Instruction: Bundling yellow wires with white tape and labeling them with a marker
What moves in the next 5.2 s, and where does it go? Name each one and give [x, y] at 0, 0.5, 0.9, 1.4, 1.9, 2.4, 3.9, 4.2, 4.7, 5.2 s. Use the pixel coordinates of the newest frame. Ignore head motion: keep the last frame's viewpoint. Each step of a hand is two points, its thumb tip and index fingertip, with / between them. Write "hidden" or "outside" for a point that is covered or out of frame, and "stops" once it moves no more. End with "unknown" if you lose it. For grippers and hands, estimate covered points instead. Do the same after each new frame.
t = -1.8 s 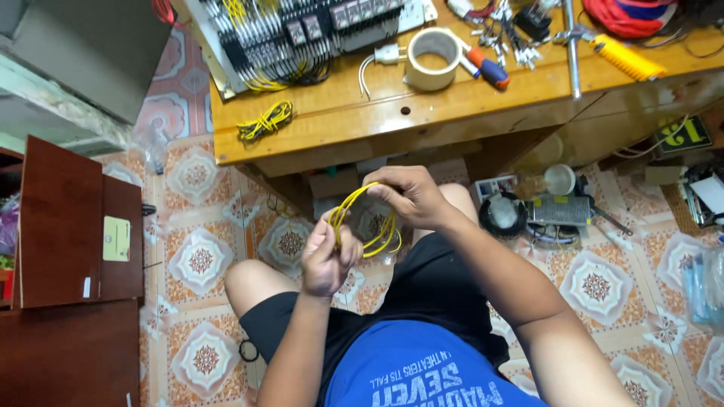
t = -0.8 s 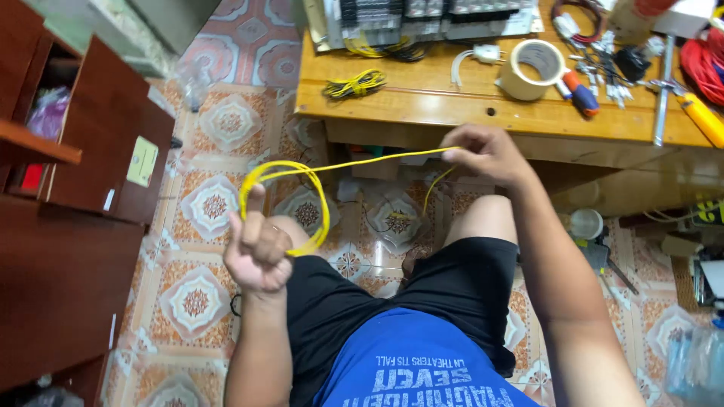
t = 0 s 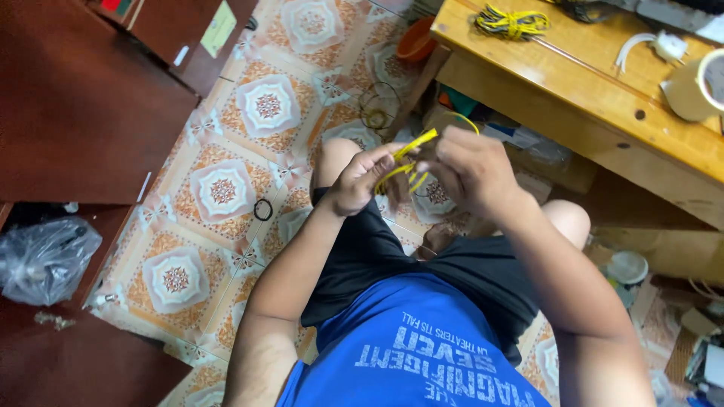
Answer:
coil of yellow wire: [405, 162] [387, 150] [388, 100] [474, 139] [489, 183] [476, 181] [464, 197] [447, 175] [459, 157] [438, 151]
left hand: [393, 162]/[415, 149] [343, 134]/[377, 139] [356, 92]/[385, 75] [467, 133]/[484, 137] [462, 152]/[486, 167] [446, 155]/[449, 171] [449, 193]/[464, 211] [404, 147]/[430, 162] [431, 147]/[442, 148] [404, 126]/[412, 134]
right hand: [420, 163]/[443, 172] [535, 132]/[536, 134] [551, 164]/[545, 155] [492, 208]/[490, 214] [506, 191]/[504, 159] [503, 164]/[504, 152] [474, 207]/[484, 184] [474, 202]/[474, 199] [485, 170]/[484, 179] [591, 142]/[585, 136]

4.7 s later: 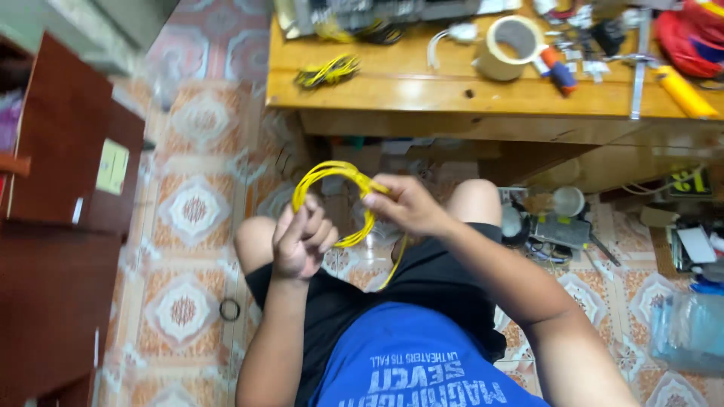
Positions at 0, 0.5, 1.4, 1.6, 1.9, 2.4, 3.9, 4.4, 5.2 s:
coil of yellow wire: [335, 203] [312, 209] [342, 195] [340, 196] [355, 202] [370, 216] [411, 205] [416, 200] [404, 165]
left hand: [304, 209]/[313, 205] [275, 200]/[285, 204] [314, 194]/[325, 200] [320, 195]/[330, 205] [341, 201]/[355, 206] [364, 197]/[371, 225] [398, 183]/[405, 202] [402, 181]/[420, 184] [387, 164]/[396, 168]
right hand: [366, 202]/[370, 209] [426, 146]/[421, 143] [369, 232]/[375, 243] [369, 226]/[367, 245] [363, 225]/[362, 225] [370, 217]/[380, 198] [424, 163]/[424, 171] [431, 180]/[423, 178] [428, 142]/[422, 128]

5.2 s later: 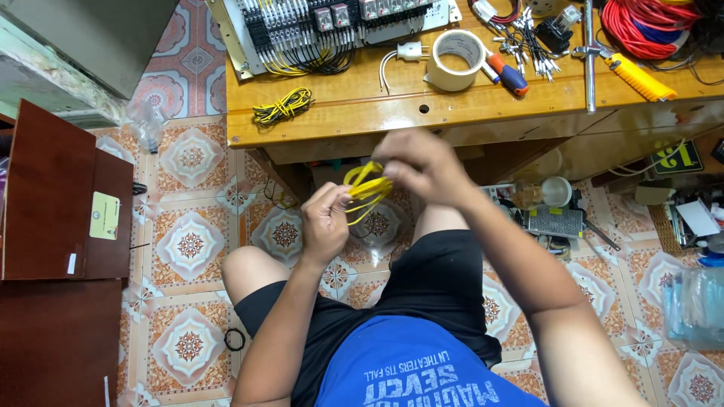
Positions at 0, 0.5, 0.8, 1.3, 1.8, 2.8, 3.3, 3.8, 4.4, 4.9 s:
coil of yellow wire: [364, 191] [351, 186] [345, 187] [345, 191] [338, 165] [335, 154] [346, 155] [344, 170] [344, 165] [357, 175]
roll of white masking tape: [455, 60] [457, 51] [461, 52] [461, 60] [416, 154] [367, 198] [369, 198] [354, 210] [362, 207] [364, 212]
left hand: [348, 192]/[359, 193] [334, 185]/[341, 184] [327, 186]/[335, 185] [326, 187]/[334, 188] [319, 156]/[329, 158] [357, 169]/[359, 168] [367, 180]/[358, 178] [345, 171]/[350, 180] [353, 179]/[349, 182] [355, 176]/[347, 181]
right hand: [382, 167]/[375, 154] [440, 71]/[433, 55] [445, 63]/[445, 57] [455, 48]/[452, 42] [431, 146]/[422, 139] [371, 167]/[368, 164] [370, 164]/[377, 149] [369, 173]/[361, 168] [365, 183]/[372, 168] [363, 178]/[366, 179]

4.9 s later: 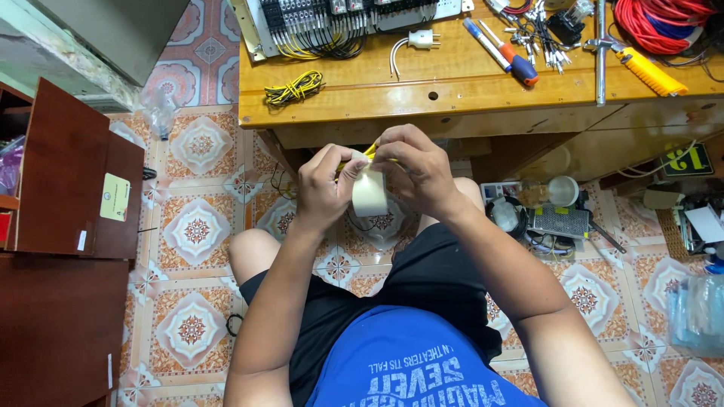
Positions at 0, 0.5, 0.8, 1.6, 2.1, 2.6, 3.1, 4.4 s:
coil of yellow wire: [364, 156] [351, 168] [368, 165] [372, 171] [367, 180] [358, 189] [358, 201] [348, 184]
roll of white masking tape: [370, 192] [370, 202] [368, 191] [366, 191] [362, 192] [359, 195] [361, 199] [341, 192]
left hand: [363, 157]/[354, 162] [370, 163]/[358, 164] [368, 159]/[362, 161] [360, 169]/[354, 167] [350, 162]/[341, 159] [345, 159]/[335, 159] [347, 165]/[341, 165] [304, 165]/[305, 164]
right hand: [371, 160]/[373, 161] [372, 161]/[375, 160] [375, 187]/[367, 153] [366, 203]/[361, 163] [364, 202]/[361, 156] [356, 218]/[354, 148] [359, 220]/[355, 156] [358, 210]/[368, 189]

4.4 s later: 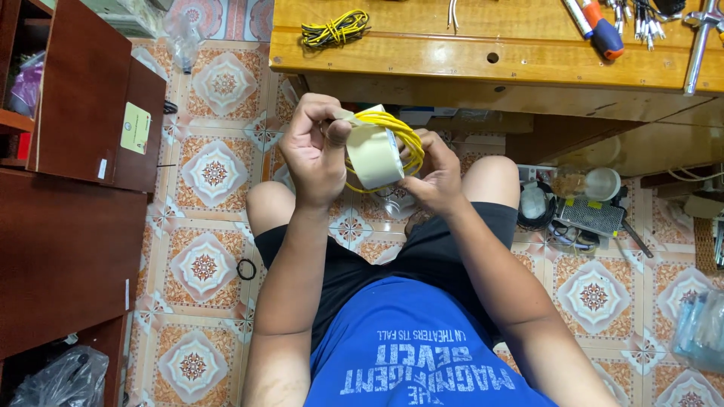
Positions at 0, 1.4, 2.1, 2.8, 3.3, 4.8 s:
coil of yellow wire: [387, 147] [387, 168] [391, 136] [356, 161] [351, 163] [373, 148]
roll of white masking tape: [374, 155] [413, 96] [408, 172] [440, 187] [434, 188] [449, 156]
left hand: [346, 120]/[344, 118] [395, 138]/[372, 126] [384, 165]/[385, 142] [399, 183]/[396, 167] [400, 188]/[394, 182] [413, 163]/[375, 182]
right hand: [390, 177]/[404, 154] [409, 148]/[415, 127] [420, 194]/[421, 148] [441, 207]/[464, 189] [428, 209]/[452, 197] [423, 174]/[425, 170]

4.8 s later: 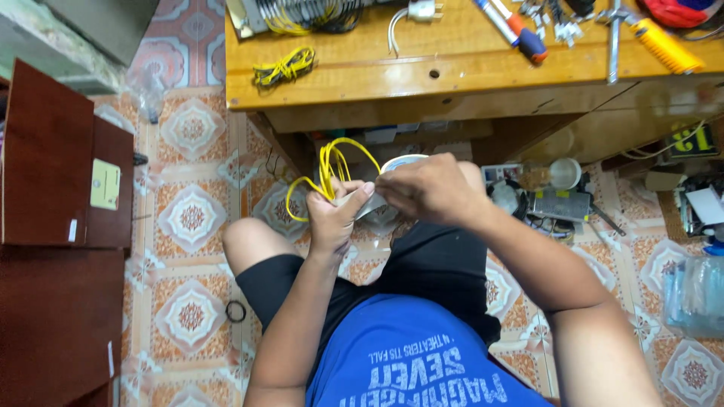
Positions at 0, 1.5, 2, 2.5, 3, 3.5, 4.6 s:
coil of yellow wire: [334, 175] [318, 187] [308, 204] [325, 181] [332, 177] [350, 182] [371, 178]
roll of white masking tape: [403, 173] [473, 38] stops
torn strip of white tape: [371, 201] [368, 195] [367, 199] [368, 197] [365, 199] [359, 218] [355, 174]
left hand: [374, 184]/[341, 206] [379, 207]/[364, 206] [363, 201]/[352, 197] [358, 195]/[346, 190] [349, 191]/[350, 177] [355, 200]/[365, 186] [338, 157]/[338, 134]
right hand: [383, 192]/[384, 189] [374, 192]/[375, 150] [376, 190]/[391, 151] [377, 185]/[395, 154] [369, 202]/[379, 171] [375, 199]/[357, 177] [381, 141]/[369, 145]

